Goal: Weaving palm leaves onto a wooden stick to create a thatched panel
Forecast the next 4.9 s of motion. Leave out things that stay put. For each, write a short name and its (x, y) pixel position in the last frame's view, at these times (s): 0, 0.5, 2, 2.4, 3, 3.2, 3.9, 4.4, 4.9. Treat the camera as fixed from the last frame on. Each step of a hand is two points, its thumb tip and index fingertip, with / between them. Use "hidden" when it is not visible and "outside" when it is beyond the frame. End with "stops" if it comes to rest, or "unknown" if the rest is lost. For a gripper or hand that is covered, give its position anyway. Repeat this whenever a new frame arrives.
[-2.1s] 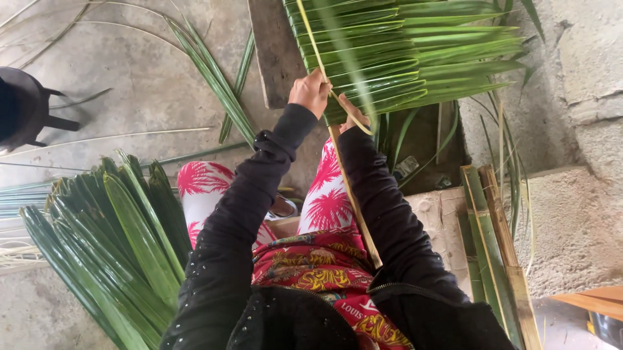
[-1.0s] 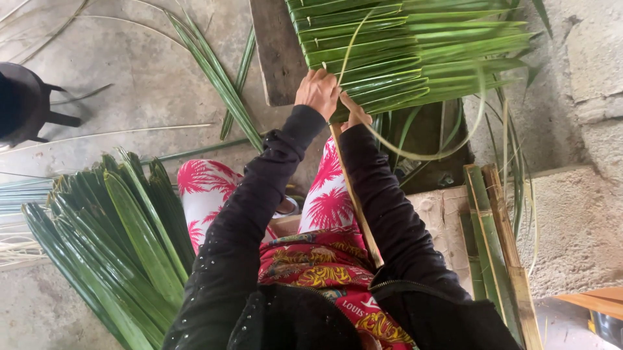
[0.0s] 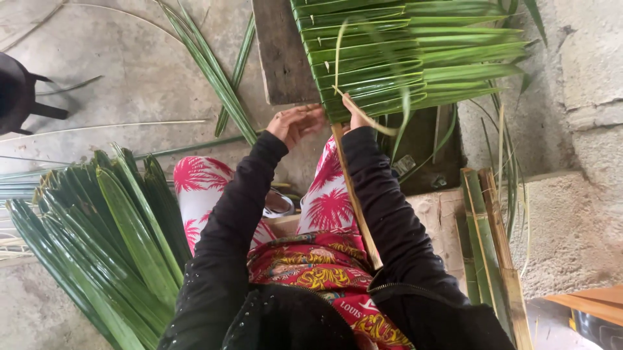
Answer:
thin pale binding strip: (403, 83) (427, 80) (416, 66) (363, 29) (350, 64) (343, 52) (346, 56) (347, 60) (337, 88)
left hand: (306, 112)/(313, 106) (329, 119)/(330, 108) (343, 101)/(337, 100) (299, 33)/(303, 27) outside (323, 45)/(322, 48) (326, 55)/(327, 57) (335, 115)/(333, 108) (376, 171)/(366, 175)

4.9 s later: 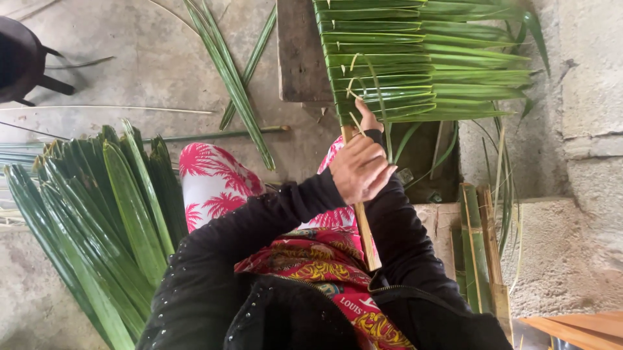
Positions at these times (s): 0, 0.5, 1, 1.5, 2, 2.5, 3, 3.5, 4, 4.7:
palm leaf panel on a wooden stick: (405, 63) (406, 68) (403, 61) (400, 52) (396, 60) (404, 66) (411, 54) (412, 44) (416, 36) (418, 40)
thin pale binding strip: (374, 78) (396, 55) (425, 110) (421, 106) (410, 113) (441, 39) stops
left hand: (394, 165)/(383, 168) (364, 136)/(372, 130) (393, 210)/(392, 211) (401, 215)/(402, 221) (406, 216)/(407, 223) (215, 123)/(219, 124) (249, 141)/(252, 142) (248, 141)/(251, 142) (249, 143)/(252, 144) (196, 153)/(198, 149)
right hand: (353, 93)/(362, 117) (355, 109)/(359, 105) (354, 91)/(367, 115) (352, 89)/(364, 109) (347, 81)/(354, 101) (380, 103)/(352, 120) (364, 117)/(357, 116) (368, 109)/(344, 115) (363, 128)/(358, 112) (359, 123)/(357, 114)

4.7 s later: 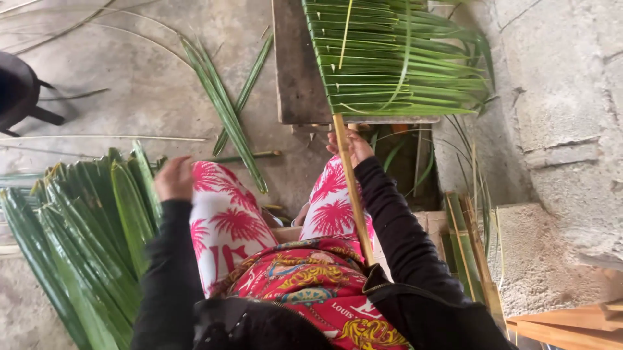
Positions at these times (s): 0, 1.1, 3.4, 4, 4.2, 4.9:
palm leaf panel on a wooden stick: (391, 60) (375, 52) (386, 61) (398, 61) (398, 61) (388, 54)
left hand: (187, 161)/(190, 157) (97, 248)/(84, 256) (518, 103)/(499, 123) unknown
right hand: (342, 133)/(340, 126) (339, 134)/(330, 123) (361, 194)/(349, 186) (353, 135)/(348, 119) (353, 134)/(347, 118) (349, 126)/(337, 121)

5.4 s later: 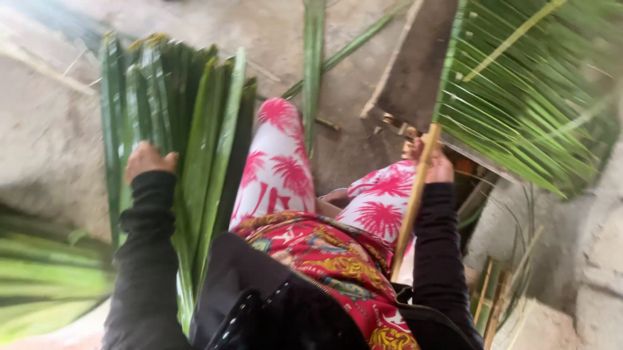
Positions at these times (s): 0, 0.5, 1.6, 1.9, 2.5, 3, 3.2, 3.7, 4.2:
palm leaf panel on a wooden stick: (521, 92) (508, 92) (502, 88) (501, 89) (504, 86) (501, 90) stops
olive-green palm leaf: hidden hidden hidden hidden hidden hidden (95, 166) (115, 154) (155, 169)
left hand: (174, 156)/(153, 155) (201, 153)/(183, 156) (202, 164)/(197, 162) (201, 164)/(195, 159) (189, 154)/(185, 155) (177, 149)/(179, 147) (181, 151)/(152, 150) (143, 154)/(144, 153) (190, 148)/(183, 141)
right hand: (431, 147)/(424, 139) (435, 148)/(429, 138) (432, 152)/(429, 140) (433, 153)/(431, 141) (436, 152)/(434, 139) stops

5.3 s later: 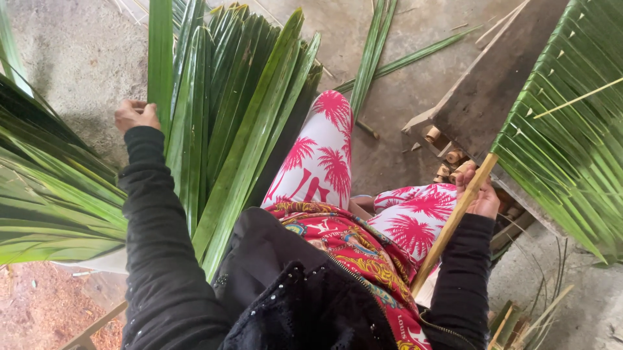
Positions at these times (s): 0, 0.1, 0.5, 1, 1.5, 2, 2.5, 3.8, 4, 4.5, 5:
palm leaf panel on a wooden stick: (574, 126) (576, 127) (568, 164) stops
long dark green palm leaf: (160, 102) (165, 96) (233, 84) (333, 157) (341, 148) (334, 150) (337, 149) (342, 148) (356, 132) (415, 121) (412, 120)
long bright green palm leaf: hidden hidden hidden hidden (246, 129) (242, 103) (153, 49) (324, 132) (353, 119) (418, 111) (414, 111)
left hand: (154, 106)/(145, 104) (150, 95)/(145, 89) (224, 83)/(224, 75) (328, 148)/(332, 143) (268, 115)/(249, 107) (239, 88)/(237, 86) outside (370, 125)/(380, 116) (395, 135)/(403, 114) (440, 157)/(469, 136) (447, 165)/(478, 150)
right hand: (483, 177)/(487, 171) (483, 179)/(482, 166) (510, 203)/(509, 200) (393, 146)/(391, 148) (388, 151)/(377, 125) (370, 142)/(367, 119) (380, 136)/(380, 114) (376, 136)/(369, 140) (416, 142)/(405, 150) (502, 174)/(492, 177) (491, 170)/(482, 172)

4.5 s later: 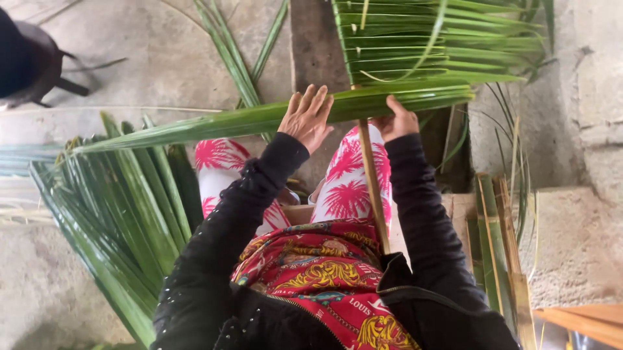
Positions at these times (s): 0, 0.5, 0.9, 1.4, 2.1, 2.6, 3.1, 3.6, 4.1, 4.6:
palm leaf panel on a wooden stick: (421, 37) (421, 37) (421, 37) (421, 37) (421, 37) (421, 37) (421, 37) (421, 37) (443, 42) (466, 49)
long dark green palm leaf: (287, 119) (283, 121) (286, 116) (283, 116) (285, 116) (284, 117) (280, 118) (280, 120) (299, 131) (433, 134)
long bright green palm leaf: (284, 109) (282, 110) (286, 107) (283, 107) (284, 106) (283, 108) (279, 109) (279, 110) (296, 122) (436, 127)
left hand: (329, 129)/(330, 96) (344, 125)/(352, 96) (346, 126)/(362, 95) (346, 121)/(359, 96) (346, 120)/(361, 97) (334, 100)/(343, 94) (335, 102)/(333, 98) (331, 102)/(329, 104) (374, 109)/(362, 113) (402, 118)/(390, 121)
right hand: (391, 92)/(388, 99) (383, 94)/(380, 101) (383, 95)/(381, 97) (384, 93)/(379, 96) (376, 89)/(377, 102) (371, 88)/(377, 103) (370, 90)/(376, 105) (369, 88)/(376, 105) (385, 105)/(389, 114) (418, 120)/(418, 134)

